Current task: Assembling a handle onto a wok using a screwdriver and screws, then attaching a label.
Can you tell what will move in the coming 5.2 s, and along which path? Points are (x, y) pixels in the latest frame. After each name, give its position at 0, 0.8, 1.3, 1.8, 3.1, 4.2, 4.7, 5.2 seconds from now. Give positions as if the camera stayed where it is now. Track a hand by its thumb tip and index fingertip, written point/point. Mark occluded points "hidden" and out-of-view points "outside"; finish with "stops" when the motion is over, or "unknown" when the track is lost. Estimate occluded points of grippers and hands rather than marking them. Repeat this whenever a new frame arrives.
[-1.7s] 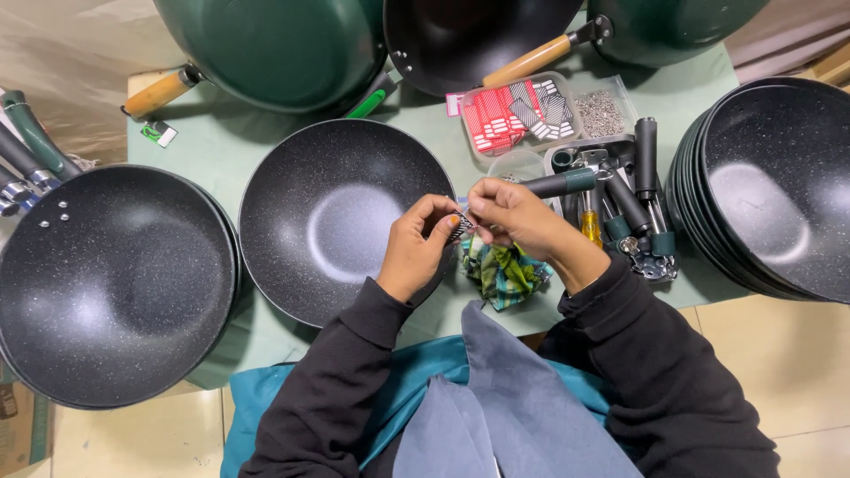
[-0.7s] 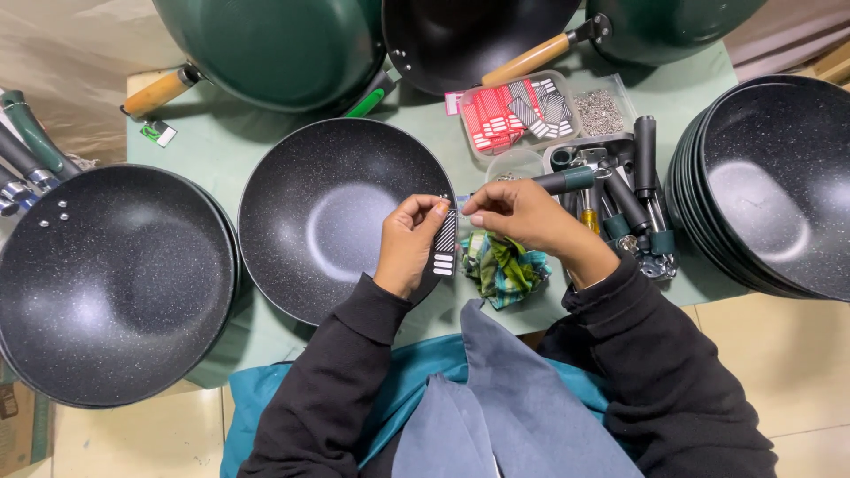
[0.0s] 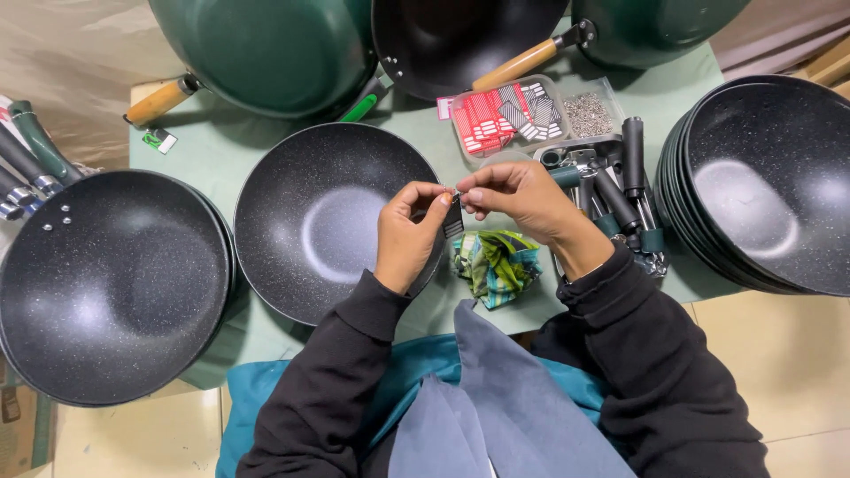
black-and-white striped label tag: (453, 219) hidden hidden hidden (612, 233) (585, 230) stops
left hand: (449, 199)/(448, 194) (507, 148)/(504, 147) (571, 145)/(574, 131) (613, 152)/(620, 139) (587, 177)/(596, 166) (572, 174)/(568, 176) (570, 178)/(567, 178) (570, 181)/(569, 182)
right hand: (471, 197)/(465, 187) (522, 141)/(521, 136) (593, 142)/(592, 137) (622, 158)/(626, 154) (592, 186)/(594, 180) (576, 192)/(571, 188) (581, 191)/(578, 184) (574, 193)/(588, 173)

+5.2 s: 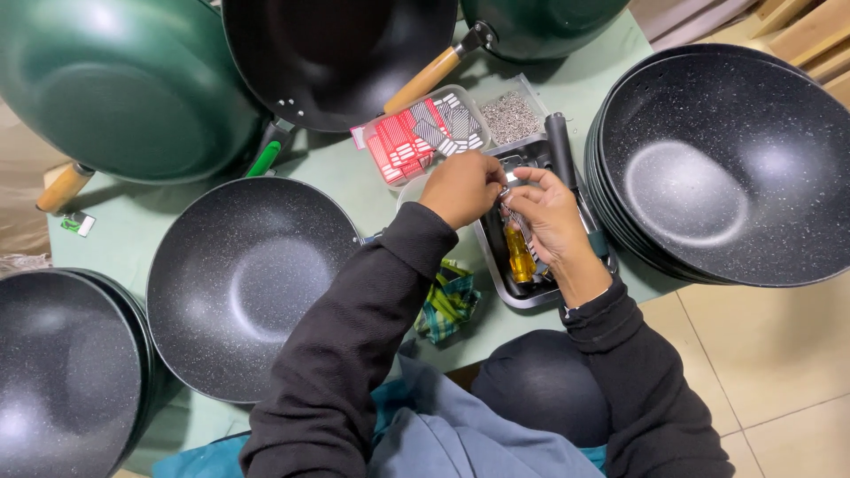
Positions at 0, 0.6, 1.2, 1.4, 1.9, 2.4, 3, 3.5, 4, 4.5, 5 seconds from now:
black-and-white striped label tag: (527, 238) (530, 235) (529, 237) (525, 236) (512, 234) (500, 220) (502, 215) (490, 207) hidden hidden hidden
left hand: (496, 189)/(497, 189) (499, 189)/(498, 186) (500, 187)/(493, 185) (508, 179)/(498, 177) (505, 174)/(501, 173) (501, 182)/(509, 184) (497, 186)/(514, 172) (503, 180)/(505, 172) (512, 179)/(518, 173) (510, 180)/(514, 182) (510, 177)/(511, 182)
right hand: (505, 199)/(519, 175) (508, 199)/(522, 158) (513, 197)/(524, 162) (514, 195)/(524, 164) (513, 195)/(522, 169) (523, 190)/(518, 182) (524, 188)/(523, 189) (524, 188)/(520, 190) (518, 182)/(525, 168) (516, 177)/(522, 161) (514, 176)/(517, 174)

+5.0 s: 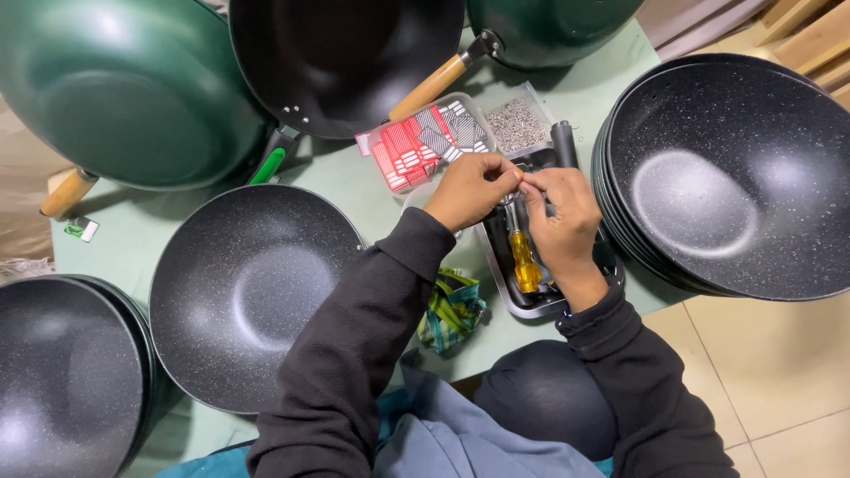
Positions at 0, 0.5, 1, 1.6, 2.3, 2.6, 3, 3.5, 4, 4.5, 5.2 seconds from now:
left hand: (514, 179)/(515, 184) (510, 178)/(513, 184) (509, 185)/(517, 166) (516, 184)/(519, 178) (518, 181)/(519, 179) (519, 180)/(526, 166) (518, 181)/(526, 160) (520, 182)/(529, 158) (519, 180)/(528, 158) (518, 181)/(527, 159) (522, 183)/(527, 168)

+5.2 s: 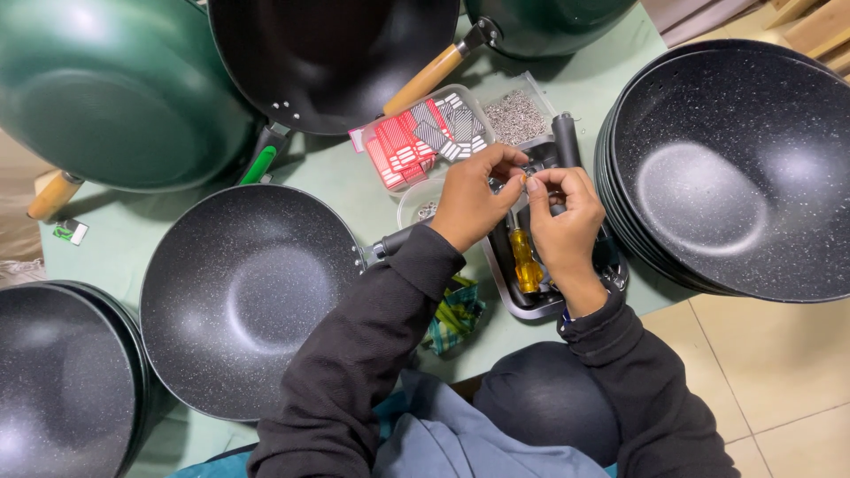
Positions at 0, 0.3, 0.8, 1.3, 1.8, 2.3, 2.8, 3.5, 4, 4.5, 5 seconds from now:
black-and-white striped label tag: hidden hidden hidden hidden hidden hidden hidden hidden hidden (504, 223) (499, 252)
left hand: (521, 179)/(525, 163) (519, 174)/(526, 168) (518, 174)/(526, 161) (518, 174)/(524, 158) (519, 175)/(524, 158) (521, 177)/(527, 158) (522, 174)/(531, 160) (511, 183)/(518, 164) (511, 182)/(519, 177) (513, 181)/(518, 177) (506, 206)/(505, 195)
right hand: (530, 177)/(533, 181) (531, 178)/(534, 182) (529, 178)/(533, 181) (530, 177)/(532, 180) (530, 177)/(532, 181) (532, 174)/(531, 180) (531, 179)/(532, 190) (523, 186)/(521, 194) (524, 190)/(524, 190) (516, 195)/(520, 186) (512, 225)/(515, 198)

